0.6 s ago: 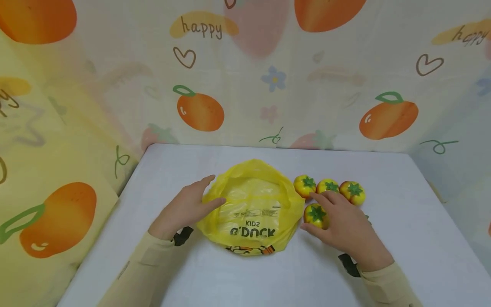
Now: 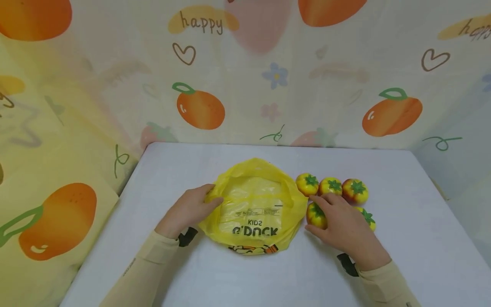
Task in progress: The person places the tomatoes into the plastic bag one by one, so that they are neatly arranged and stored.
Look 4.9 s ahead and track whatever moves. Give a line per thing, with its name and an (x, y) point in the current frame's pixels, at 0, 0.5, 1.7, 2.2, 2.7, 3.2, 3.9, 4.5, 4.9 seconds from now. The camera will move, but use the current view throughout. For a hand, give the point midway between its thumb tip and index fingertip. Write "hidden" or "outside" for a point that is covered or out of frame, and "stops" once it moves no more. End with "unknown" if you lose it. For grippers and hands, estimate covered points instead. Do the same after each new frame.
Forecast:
yellow-red tomato: (318, 215) (318, 215) (274, 185) (242, 184) (237, 186) stops
right hand: (303, 212) (305, 213) (261, 185) (229, 184) (226, 186) (226, 187) (226, 188) (265, 192) (313, 202)

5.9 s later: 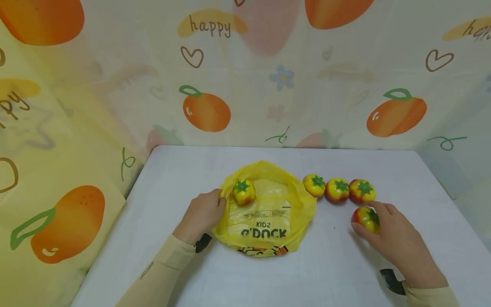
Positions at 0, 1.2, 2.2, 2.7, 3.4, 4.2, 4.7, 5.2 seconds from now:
yellow-red tomato: (366, 222) (363, 221) (307, 182) (270, 181) (266, 184) (266, 189) stops
right hand: (356, 216) (352, 217) (295, 181) (259, 180) (255, 183) (255, 187) stops

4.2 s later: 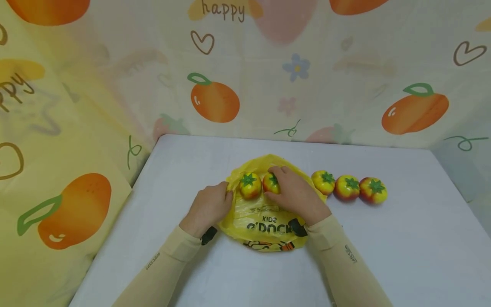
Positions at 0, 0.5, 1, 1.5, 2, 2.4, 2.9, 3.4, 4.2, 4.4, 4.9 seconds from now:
yellow-red tomato: (323, 182) (323, 182) (323, 182) (323, 182) (323, 182) (324, 181) (323, 180) (325, 177) (317, 175) (303, 178) (265, 198)
right hand: (263, 181) (263, 182) (265, 180) (287, 173) (315, 172) (314, 177) (312, 177) (314, 174) (305, 174) (291, 179) (254, 198)

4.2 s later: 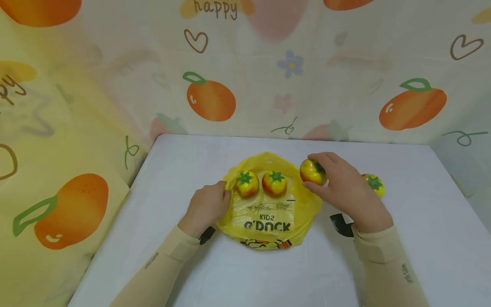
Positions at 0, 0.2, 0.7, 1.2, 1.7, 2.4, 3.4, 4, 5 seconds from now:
yellow-red tomato: (313, 172) (298, 176) (261, 196) (245, 210) (241, 217) stops
right hand: (301, 172) (286, 177) (249, 197) (231, 210) (228, 216) (228, 217) (237, 212) (292, 188) (331, 175)

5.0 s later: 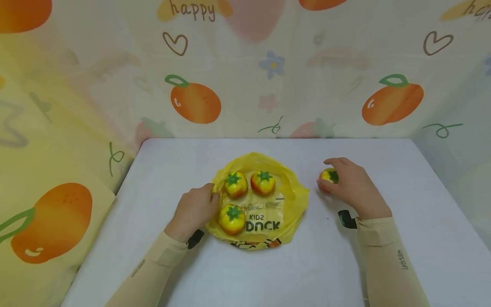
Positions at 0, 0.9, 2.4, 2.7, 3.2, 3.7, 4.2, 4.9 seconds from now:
yellow-red tomato: (329, 180) (328, 180) (317, 175) (299, 174) (272, 183) (260, 196) (255, 205) (253, 212)
right hand: (316, 172) (317, 177) (302, 172) (285, 172) (258, 183) (246, 197) (241, 206) (240, 212)

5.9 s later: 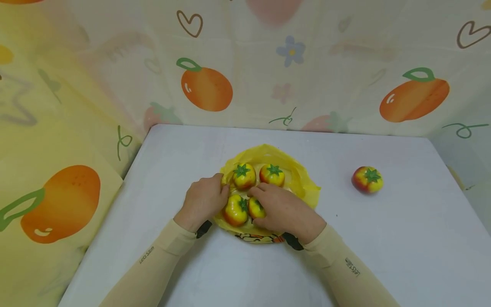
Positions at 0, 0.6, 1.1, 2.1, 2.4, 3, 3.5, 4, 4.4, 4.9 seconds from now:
yellow-red tomato: (367, 179) (367, 179) (367, 179) (368, 178) (368, 178) (367, 178) (366, 178) (365, 177) (360, 173) (329, 171)
right hand: (247, 208) (248, 206) (310, 174) (353, 169) (354, 171) (354, 174) (353, 174) (352, 175) (345, 169) (313, 168)

